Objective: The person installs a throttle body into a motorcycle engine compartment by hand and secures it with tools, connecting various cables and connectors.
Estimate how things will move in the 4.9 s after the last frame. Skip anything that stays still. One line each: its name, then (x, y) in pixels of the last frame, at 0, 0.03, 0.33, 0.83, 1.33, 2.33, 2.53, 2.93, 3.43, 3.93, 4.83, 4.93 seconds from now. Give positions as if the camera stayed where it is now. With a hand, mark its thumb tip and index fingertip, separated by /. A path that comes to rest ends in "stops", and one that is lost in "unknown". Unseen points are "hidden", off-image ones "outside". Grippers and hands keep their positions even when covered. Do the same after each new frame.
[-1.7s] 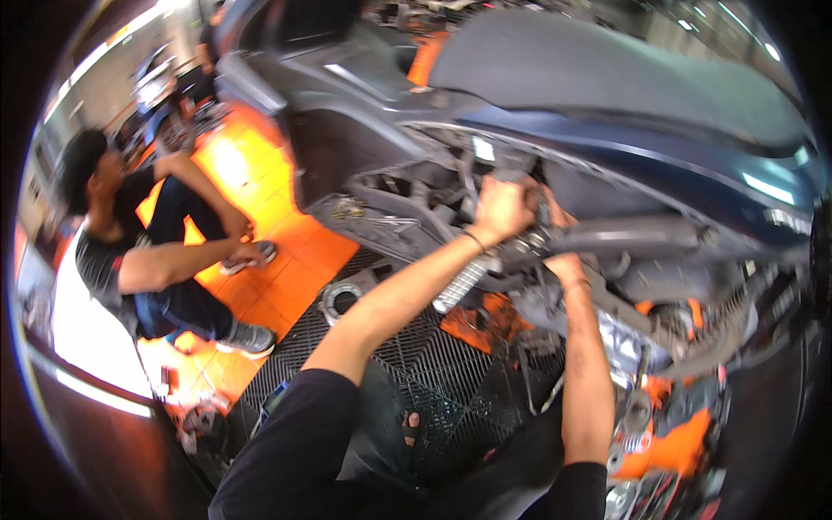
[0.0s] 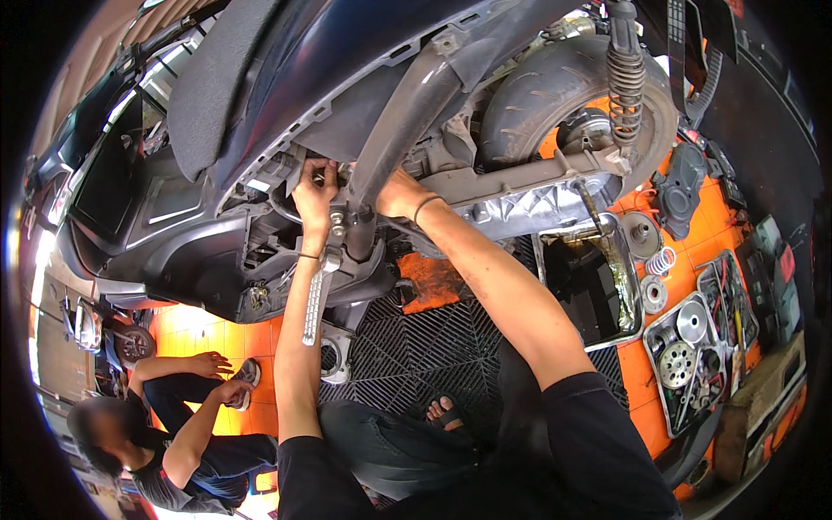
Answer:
metal throttle body: (343, 190) (346, 188) (338, 188) (350, 182) (367, 164) (368, 164) (368, 165) (367, 167) (370, 166) (368, 166) stops
left hand: (329, 163)/(322, 166) (332, 161)/(326, 164) (331, 161)/(323, 162) (347, 157)/(340, 154) (349, 156)/(340, 153) (348, 156)/(342, 156) (346, 158)/(339, 156) (347, 164)/(344, 160) (346, 159)/(339, 158) stops
right hand: (356, 189)/(354, 176) (359, 187)/(357, 174) (357, 186)/(355, 174) (365, 184)/(359, 173) (377, 184)/(363, 145) (381, 186)/(364, 145) (380, 187)/(365, 147) (380, 186)/(365, 147) (383, 185)/(367, 148) (381, 185)/(367, 148) (376, 187)/(359, 148) (374, 187)/(357, 147)

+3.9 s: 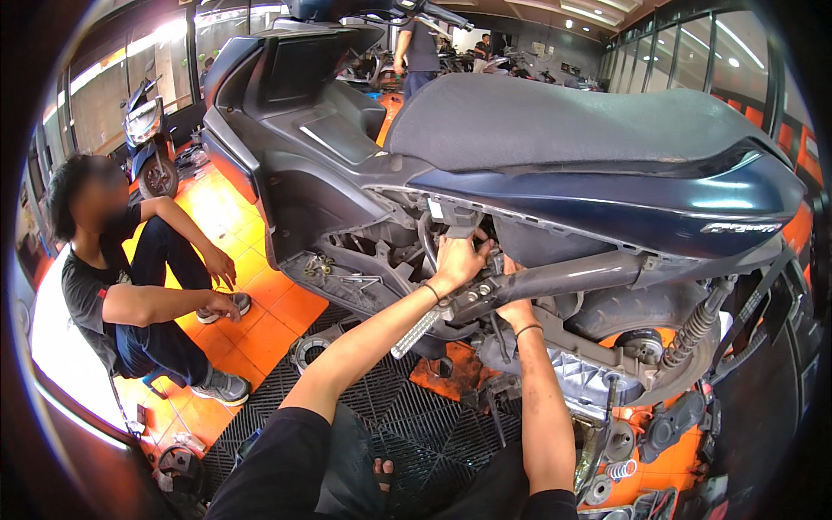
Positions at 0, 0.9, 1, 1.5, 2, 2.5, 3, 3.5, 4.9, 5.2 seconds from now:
left hand: (488, 244)/(484, 239) (492, 243)/(483, 239) (491, 243)/(483, 241) (489, 242)/(485, 235) (493, 251)/(493, 240) (475, 260)/(491, 243) (351, 284)/(355, 276) (360, 283)/(357, 277) (438, 282)/(444, 273) (490, 260)/(494, 251)

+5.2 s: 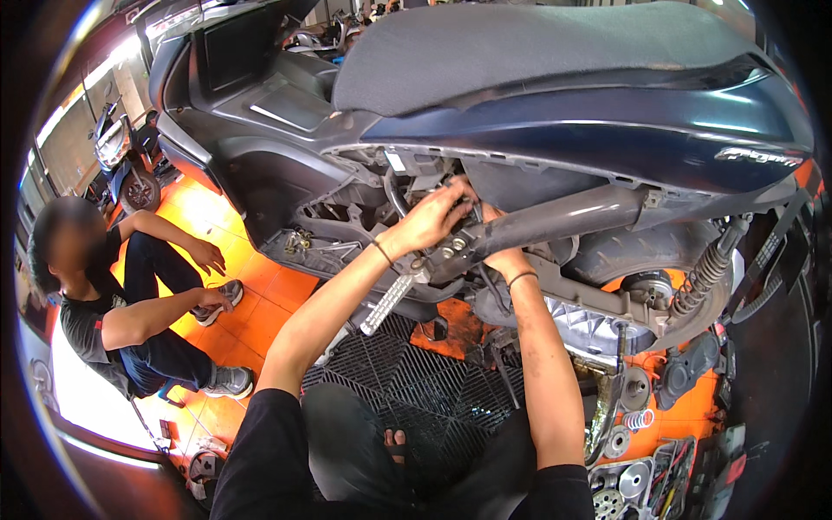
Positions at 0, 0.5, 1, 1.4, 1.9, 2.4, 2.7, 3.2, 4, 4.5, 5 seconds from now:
left hand: (468, 208)/(472, 198) (468, 184)/(462, 182) (469, 188)/(463, 182) (469, 187)/(465, 183) (466, 187)/(462, 180) (469, 187)/(462, 181) (468, 189)/(464, 183) (416, 178)/(418, 162) (460, 190)/(458, 184) (512, 168)/(500, 153) (533, 171)/(513, 145)
right hand: (468, 226)/(475, 203) (474, 225)/(480, 204) (472, 227)/(477, 206) (473, 229)/(479, 208) (475, 224)/(479, 208) (475, 227)/(481, 213) (476, 228)/(481, 214) (438, 225)/(454, 201) (480, 241)/(481, 215) (550, 210)/(549, 196) (569, 219)/(570, 206)

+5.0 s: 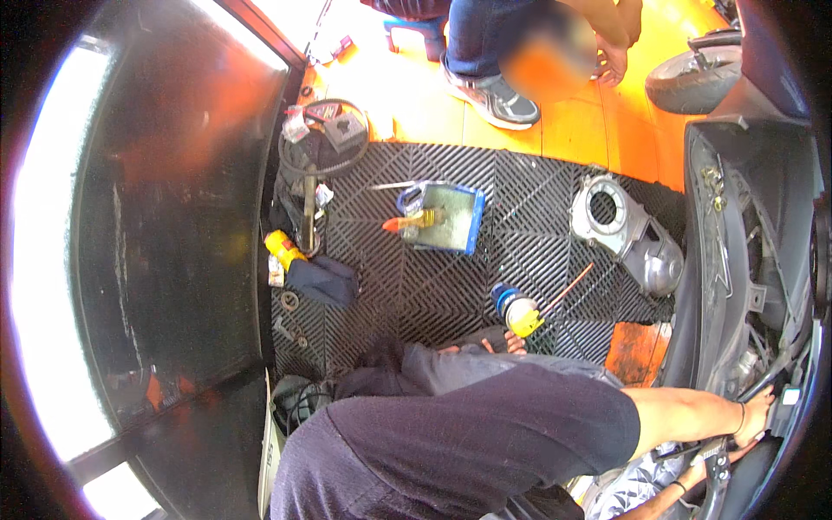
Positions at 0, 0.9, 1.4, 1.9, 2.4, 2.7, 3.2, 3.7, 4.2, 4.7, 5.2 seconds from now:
metal throttle body: hidden hidden hidden hidden (748, 416) (746, 415) (749, 408) (751, 398) (749, 412) stops
left hand: (755, 439)/(776, 416) (758, 418)/(764, 409) (758, 409)/(761, 403) (755, 417)/(760, 409) (762, 417)/(767, 405) (763, 411)/(767, 399) (766, 399)/(771, 388) (756, 408)/(772, 406) (720, 260)/(722, 250) (725, 256)/(725, 247) (757, 406)/(763, 403)
right hand: (712, 444)/(720, 440) (714, 418)/(722, 415) (720, 407)/(732, 403) (718, 416)/(733, 414) (733, 419)/(750, 423) (734, 416)/(749, 416) (734, 415)/(749, 413) (737, 409)/(751, 407) (734, 414)/(754, 420) stops

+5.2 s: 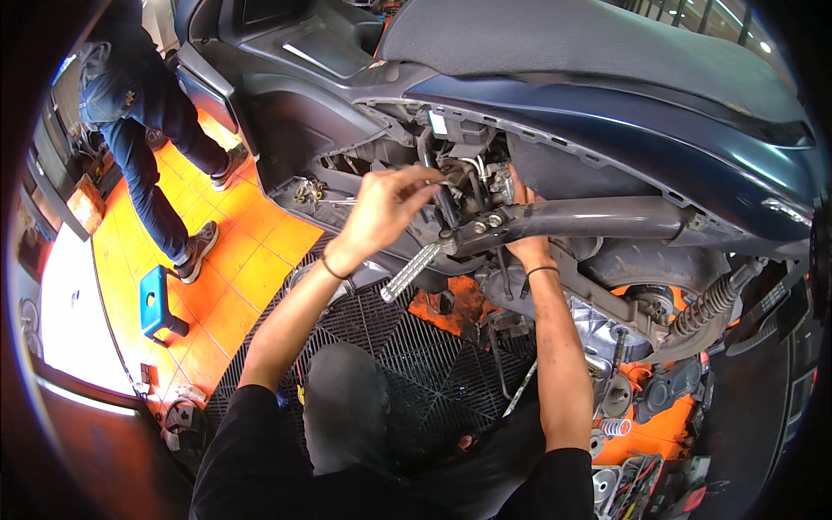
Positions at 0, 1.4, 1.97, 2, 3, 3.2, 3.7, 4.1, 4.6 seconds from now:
left hand: (432, 195)/(436, 184) (476, 166)/(469, 164) (487, 164)/(481, 170) (486, 162)/(480, 171) (481, 159)/(478, 157) (474, 173)/(475, 167) (470, 175)/(474, 157) (474, 176)/(479, 143) (499, 169)/(477, 141)
right hand: (502, 210)/(515, 169) (502, 205)/(500, 175) (504, 208)/(508, 174) (501, 208)/(504, 174) (501, 215)/(502, 189) (501, 216)/(505, 180) (503, 217)/(510, 172) stops

